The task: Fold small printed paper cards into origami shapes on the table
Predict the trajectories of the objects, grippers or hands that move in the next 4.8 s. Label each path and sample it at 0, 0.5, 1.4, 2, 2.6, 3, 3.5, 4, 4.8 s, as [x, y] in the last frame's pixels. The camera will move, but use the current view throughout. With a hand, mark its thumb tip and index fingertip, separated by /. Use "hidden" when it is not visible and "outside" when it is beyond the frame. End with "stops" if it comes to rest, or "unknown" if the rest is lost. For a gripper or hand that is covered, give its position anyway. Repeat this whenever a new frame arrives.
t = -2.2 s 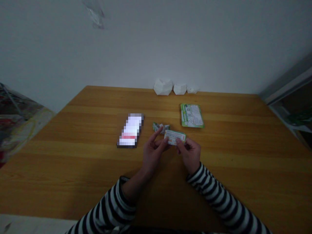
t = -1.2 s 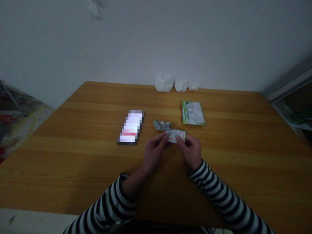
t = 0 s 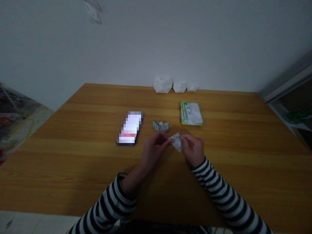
printed paper card for origami: [176, 142] [176, 143] [172, 142] [174, 140] [170, 143] [167, 152] [166, 154] [170, 149] [170, 147]
left hand: [173, 141]/[168, 140] [173, 140]/[166, 142] [173, 139]/[172, 145] [173, 139]/[172, 146] [170, 136]/[172, 142] [171, 146]/[169, 153] [171, 147]/[170, 140] [173, 146]/[168, 146] [170, 141]/[165, 145]
right hand: [181, 137]/[177, 141] [180, 139]/[177, 143] [178, 138]/[175, 143] [179, 136]/[176, 143] [174, 137]/[171, 128] [175, 155]/[166, 142] [172, 154]/[173, 149] [171, 143]/[175, 147] [173, 142]/[173, 143]

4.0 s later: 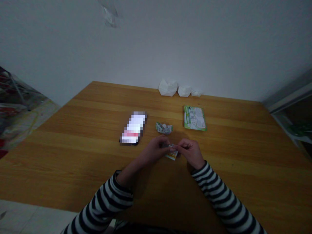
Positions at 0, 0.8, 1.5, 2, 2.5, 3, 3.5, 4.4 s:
printed paper card for origami: [172, 152] [172, 150] [172, 145] [173, 146] [172, 149] [173, 149] [174, 147] [173, 146]
left hand: [175, 150]/[170, 149] [172, 144]/[167, 147] [167, 144]/[168, 148] [168, 145]/[169, 148] [172, 143]/[172, 140] [174, 145]/[175, 142] [171, 143]/[173, 143] [170, 143]/[169, 146]
right hand: [174, 146]/[177, 150] [175, 145]/[175, 146] [176, 143]/[177, 137] [175, 143]/[173, 145] [175, 144]/[173, 146] [175, 142]/[173, 145] [177, 139]/[174, 143] [171, 144]/[170, 139]

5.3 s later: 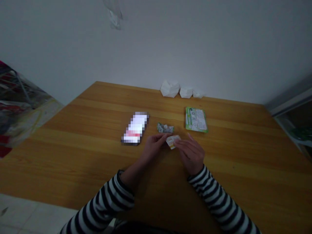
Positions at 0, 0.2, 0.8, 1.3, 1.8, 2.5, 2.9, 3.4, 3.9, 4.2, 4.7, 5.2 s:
left hand: [170, 135]/[173, 136] [170, 136]/[171, 135] [174, 140]/[177, 140] [172, 139]/[173, 140] [169, 137]/[170, 137] [173, 138]/[170, 131] [175, 141]/[174, 135] [170, 136]/[170, 128] [172, 137]/[175, 135] [171, 140]/[171, 130] [176, 144]/[172, 130] [178, 150]/[176, 144]
right hand: [180, 146]/[171, 146] [175, 146]/[169, 145] [174, 142]/[175, 145] [173, 141]/[175, 142] [173, 141]/[174, 132] [174, 142]/[174, 130] [173, 143]/[175, 130] [176, 140]/[177, 128] [175, 142]/[172, 132] [174, 145]/[170, 133] [178, 147]/[174, 144] [180, 143]/[182, 143]

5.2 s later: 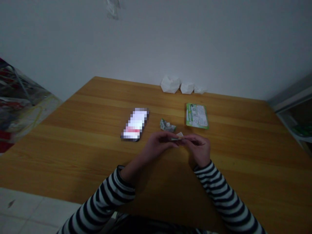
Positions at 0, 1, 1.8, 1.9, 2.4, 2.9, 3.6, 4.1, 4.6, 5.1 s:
printed paper card for origami: [177, 137] [175, 133] [178, 141] [178, 141] [176, 143] [174, 145] [177, 136] stops
left hand: [179, 146]/[177, 140] [177, 137]/[171, 133] [173, 138]/[175, 135] [172, 139]/[175, 136] [176, 144]/[176, 146] [176, 144]/[172, 148] [179, 144]/[176, 137] [176, 138]/[176, 131] [174, 134]/[180, 134] [179, 138]/[181, 132]
right hand: [181, 139]/[182, 139] [177, 136]/[178, 131] [180, 140]/[178, 138] [180, 139]/[179, 139] [178, 139]/[177, 141] [174, 140]/[174, 144] [177, 135]/[174, 137] [179, 136]/[177, 133] [179, 135]/[177, 129] [181, 133]/[176, 128]

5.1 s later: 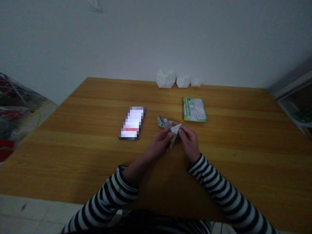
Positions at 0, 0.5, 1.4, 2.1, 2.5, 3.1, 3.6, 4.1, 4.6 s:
printed paper card for origami: [175, 131] [177, 132] [174, 138] [175, 136] [173, 134] [175, 131] [172, 129] [172, 130] [176, 129]
left hand: [176, 133]/[179, 127] [177, 137]/[177, 125] [171, 135]/[173, 132] [173, 141]/[173, 129] [175, 144]/[174, 127] [175, 138]/[177, 131] [172, 134]/[172, 131] [168, 128]/[166, 120] [171, 132]/[173, 128]
right hand: [179, 128]/[173, 124] [176, 132]/[175, 133] [172, 137]/[173, 122] [175, 146]/[172, 129] [176, 140]/[174, 128] [178, 136]/[177, 134] [178, 132]/[177, 134] [181, 127]/[181, 122] [177, 136]/[176, 128]

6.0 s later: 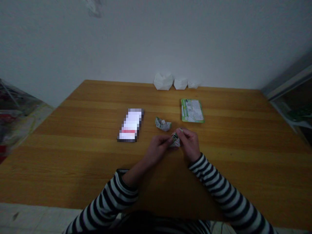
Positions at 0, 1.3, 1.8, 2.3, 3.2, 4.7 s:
printed paper card for origami: [175, 140] [170, 132] [172, 136] [171, 140] [171, 136] [173, 137]
left hand: [177, 139]/[176, 146] [168, 135]/[173, 131] [171, 136]/[175, 128] [172, 135]/[171, 137] [167, 131]/[166, 135] [171, 139]/[175, 131]
right hand: [177, 129]/[174, 138] [176, 136]/[174, 136] [172, 133]/[178, 131] [169, 138]/[173, 133] [168, 140]/[169, 138] [171, 135]/[172, 130]

